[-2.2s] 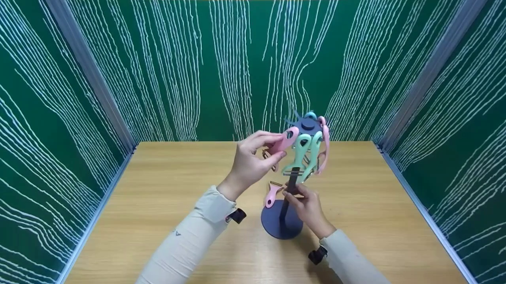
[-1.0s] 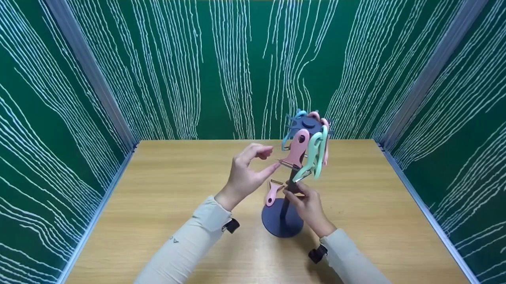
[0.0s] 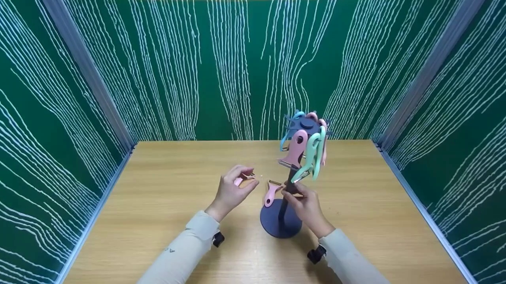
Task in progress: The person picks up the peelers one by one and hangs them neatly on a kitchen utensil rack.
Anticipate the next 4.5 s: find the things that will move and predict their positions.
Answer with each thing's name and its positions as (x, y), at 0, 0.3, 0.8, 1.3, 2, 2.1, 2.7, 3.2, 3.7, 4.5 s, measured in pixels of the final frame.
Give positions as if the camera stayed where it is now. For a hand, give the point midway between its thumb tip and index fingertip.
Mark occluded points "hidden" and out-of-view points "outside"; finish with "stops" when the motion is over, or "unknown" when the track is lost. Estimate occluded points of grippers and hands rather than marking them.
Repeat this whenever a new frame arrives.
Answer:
pink peeler: (272, 192) (272, 192) (272, 192) (272, 192) (272, 191) (272, 191) (267, 190) (263, 189) (250, 180) (246, 166)
left hand: (268, 175) (266, 180) (271, 186) (276, 188) (283, 193) (284, 192) (276, 195) (273, 192) (263, 180) (258, 164)

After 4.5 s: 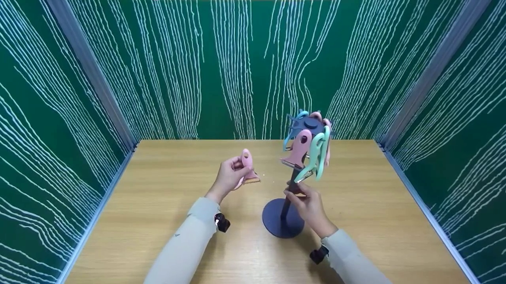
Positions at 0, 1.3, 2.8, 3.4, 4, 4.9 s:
pink peeler: (248, 166) (254, 140) (279, 137) (286, 143) (289, 146) (289, 146)
left hand: (261, 163) (268, 136) (294, 132) (299, 142) (284, 147) (264, 169)

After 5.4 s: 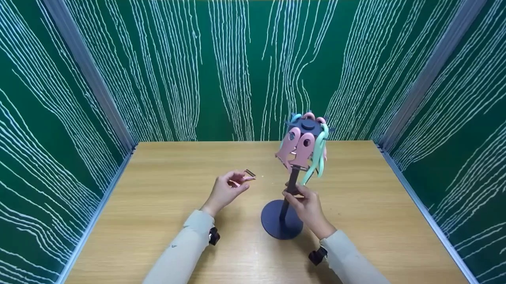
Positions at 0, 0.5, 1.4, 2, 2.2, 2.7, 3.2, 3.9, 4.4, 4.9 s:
left hand: (258, 179) (254, 180) (251, 178) (248, 182) (247, 183) (248, 188) (248, 189) (247, 191) (246, 181) (251, 176)

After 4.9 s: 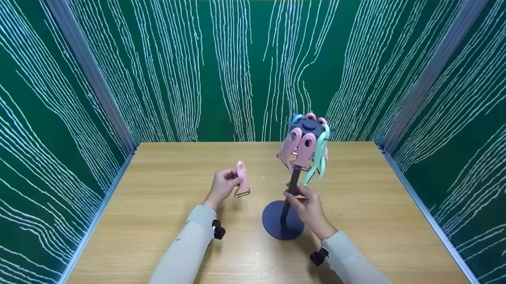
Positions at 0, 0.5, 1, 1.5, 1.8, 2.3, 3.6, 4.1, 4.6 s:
pink peeler: (242, 180) (240, 171) (241, 166) (243, 158) (246, 155) (249, 143) (277, 132) (281, 138) (282, 139)
left hand: (252, 176) (251, 166) (257, 160) (257, 154) (261, 150) (264, 138) (291, 130) (293, 134) (283, 139)

